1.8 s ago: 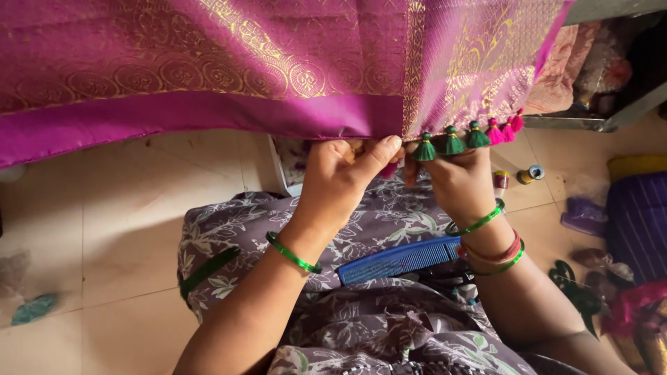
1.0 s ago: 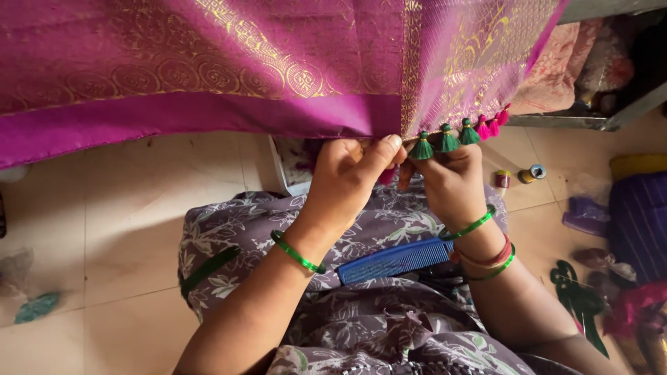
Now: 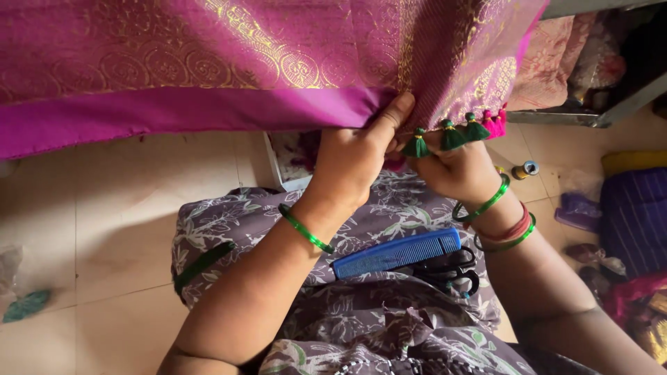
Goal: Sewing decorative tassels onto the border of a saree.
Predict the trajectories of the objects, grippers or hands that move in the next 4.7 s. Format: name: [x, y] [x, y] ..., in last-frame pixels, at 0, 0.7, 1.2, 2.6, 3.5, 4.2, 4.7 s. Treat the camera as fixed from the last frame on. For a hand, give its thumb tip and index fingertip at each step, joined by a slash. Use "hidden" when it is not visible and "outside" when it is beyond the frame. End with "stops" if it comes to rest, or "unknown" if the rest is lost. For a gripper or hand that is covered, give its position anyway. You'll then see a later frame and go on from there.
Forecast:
pink and gold saree: [292, 60] [297, 62] [295, 60] [297, 61] [296, 44] [292, 48] [296, 50]
pink tassel thread bundle: [394, 164] [389, 156] [380, 153] [352, 168] [368, 177] [375, 175] [379, 173]
black-handled scissors: [446, 275] [449, 274] [450, 274] [539, 185] [443, 284] stops
left hand: [405, 98]/[407, 107] [400, 101]/[409, 115] [399, 86]/[406, 111] [415, 119]/[390, 138] [383, 98]/[392, 132] [382, 100]/[387, 139] [387, 111]/[388, 135]
right hand: [414, 149]/[396, 146] [437, 282]/[429, 273] [479, 292]/[460, 268] [559, 233]/[568, 212] [435, 122]/[440, 117] [390, 143]/[389, 132] [388, 141]/[382, 149]

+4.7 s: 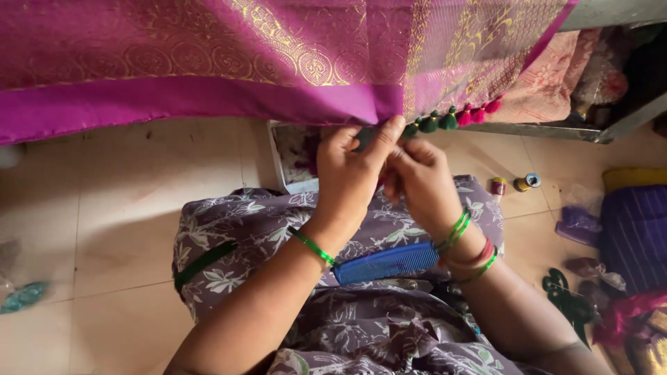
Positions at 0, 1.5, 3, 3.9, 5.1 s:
pink and gold saree: [302, 57] [308, 68] [292, 68] [288, 59] [289, 28]
pink tassel thread bundle: [381, 181] hidden [409, 142] [400, 155] [482, 210]
left hand: [392, 120]/[392, 144] [415, 131]/[421, 133] [403, 111]/[421, 127] [395, 110]/[416, 120] [382, 106]/[382, 133]
right hand: [391, 149]/[384, 156] [459, 119]/[470, 106] [452, 88]/[457, 92] [452, 87]/[455, 92] [514, 163]/[510, 156]

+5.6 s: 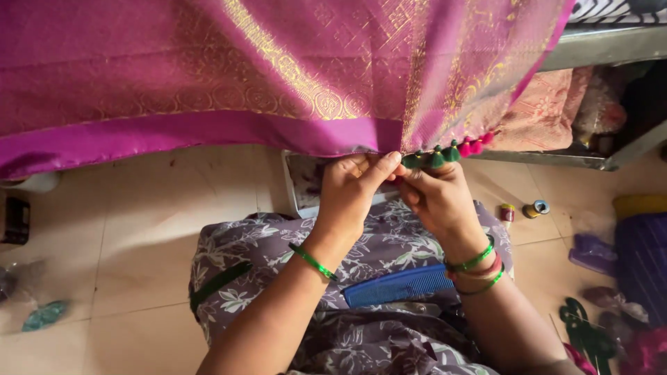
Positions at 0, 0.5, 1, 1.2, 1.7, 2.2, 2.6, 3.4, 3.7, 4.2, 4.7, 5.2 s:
pink and gold saree: [302, 73] [304, 90] [300, 95] [300, 95] [293, 96] [299, 91] [292, 93] [301, 93] [298, 91] [308, 95] stops
pink tassel thread bundle: [397, 179] [392, 180] [394, 177] [394, 176] [396, 172] [401, 168] [413, 143] [396, 166] [391, 166] [394, 181] [415, 179] [422, 181]
long sewing needle: hidden hidden hidden hidden [418, 144] [436, 137] [522, 108] hidden hidden hidden hidden hidden
left hand: [391, 158]/[396, 161] [396, 153]/[401, 168] [400, 152]/[400, 175] [404, 148]/[412, 161] [393, 142]/[409, 155] [395, 143]/[413, 149] [387, 140]/[400, 145] [392, 164]/[404, 169] [384, 174]/[388, 172] [408, 135]/[403, 140] [412, 143]/[406, 155] [399, 158]/[399, 155]
right hand: [406, 167]/[401, 168] [406, 164]/[401, 169] [444, 157]/[452, 148] [420, 150]/[426, 142] [432, 134]/[441, 137] [448, 120]/[451, 124] [527, 98]/[536, 110] [446, 176]/[423, 181] [407, 135]/[393, 134] [417, 174]/[391, 183] [426, 194]/[413, 214] [430, 210]/[423, 211]

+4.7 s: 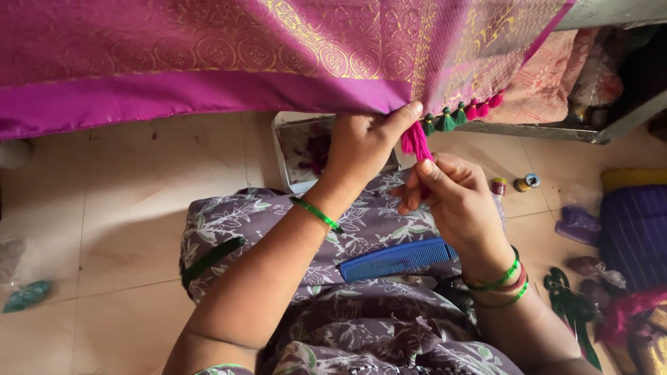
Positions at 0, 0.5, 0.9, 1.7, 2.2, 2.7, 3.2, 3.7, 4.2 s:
pink and gold saree: [307, 54] [306, 50] [307, 48] [303, 51] [304, 49] [304, 59] [291, 56] [292, 32] [300, 43]
pink tassel thread bundle: [418, 146] [425, 149] [420, 148] [404, 156] [404, 141] [390, 144] [389, 139] [392, 139] [390, 163]
blue comb: [399, 259] [399, 259] [399, 259] [399, 259] [399, 259] [399, 259] [407, 270] [517, 167] [500, 202]
left hand: [417, 106]/[409, 121] [402, 124]/[402, 122] [413, 108]/[413, 119] [407, 122]/[404, 120] [396, 136]/[400, 139] [397, 115]/[387, 130] [403, 110]/[397, 117] [404, 117]/[404, 126] [406, 120]/[406, 127]
right hand: [429, 162]/[415, 184] [432, 179]/[425, 181] [427, 176]/[415, 186] [399, 197]/[400, 197] [409, 110]/[391, 106] [404, 160]/[407, 144] [406, 269]/[395, 251] [479, 160]/[456, 139] [444, 191]/[426, 193]

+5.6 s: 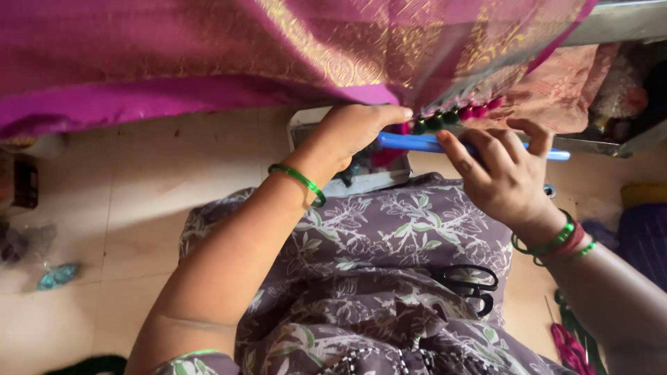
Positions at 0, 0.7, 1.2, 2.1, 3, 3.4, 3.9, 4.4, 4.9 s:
pink and gold saree: [307, 52] [308, 47] [321, 43] [324, 35] [308, 39] [312, 38] [307, 52] [390, 83] [475, 115]
pink tassel thread bundle: [390, 151] [399, 156] [397, 151] [411, 146] [401, 155] [406, 139] [401, 158] [422, 145] [415, 145]
blue comb: [471, 147] [420, 239] stops
fine needle with gold thread: hidden [253, 235] [253, 235] [253, 235] [253, 235] [253, 235] [340, 211] [441, 183] hidden
left hand: [407, 113]/[406, 124] [405, 135]/[415, 142] [407, 148]/[403, 141] [410, 131]/[408, 124] [412, 117]/[405, 121] [404, 133]/[405, 129] [417, 122]/[414, 134] [411, 106]/[405, 108] [427, 111]/[427, 115]
right hand: [463, 149]/[437, 134] [438, 143]/[429, 127] [418, 122]/[415, 126] [425, 120]/[415, 125] [413, 131]/[406, 134] [420, 120]/[410, 123] [416, 135]/[403, 140] [478, 124]/[474, 128] [449, 104]/[445, 104]

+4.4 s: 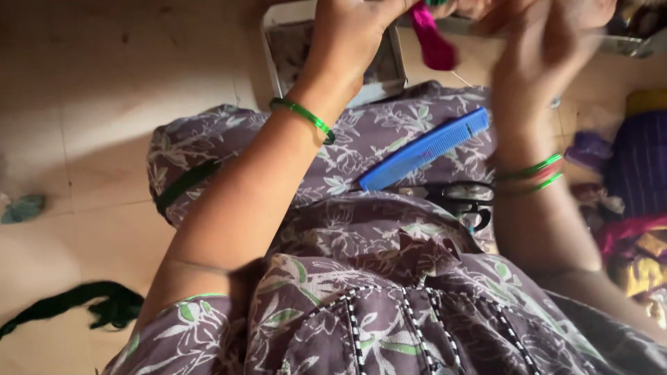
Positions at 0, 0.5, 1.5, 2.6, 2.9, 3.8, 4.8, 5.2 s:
pink tassel thread bundle: [434, 42] [424, 42] [403, 38] [420, 42] [415, 52] [416, 31] [402, 70] [402, 42]
fine needle with gold thread: [463, 79] hidden hidden outside hidden hidden outside hidden
left hand: outside outside outside [424, 11]/[427, 28] [410, 29]/[423, 29] outside/[419, 15] [417, 30]/[416, 48] [406, 24]/[414, 29]
right hand: [506, 12]/[500, 18] outside [427, 24]/[424, 24] [491, 35]/[477, 25] [420, 92]/[408, 24] [510, 118]/[521, 74] outside outside

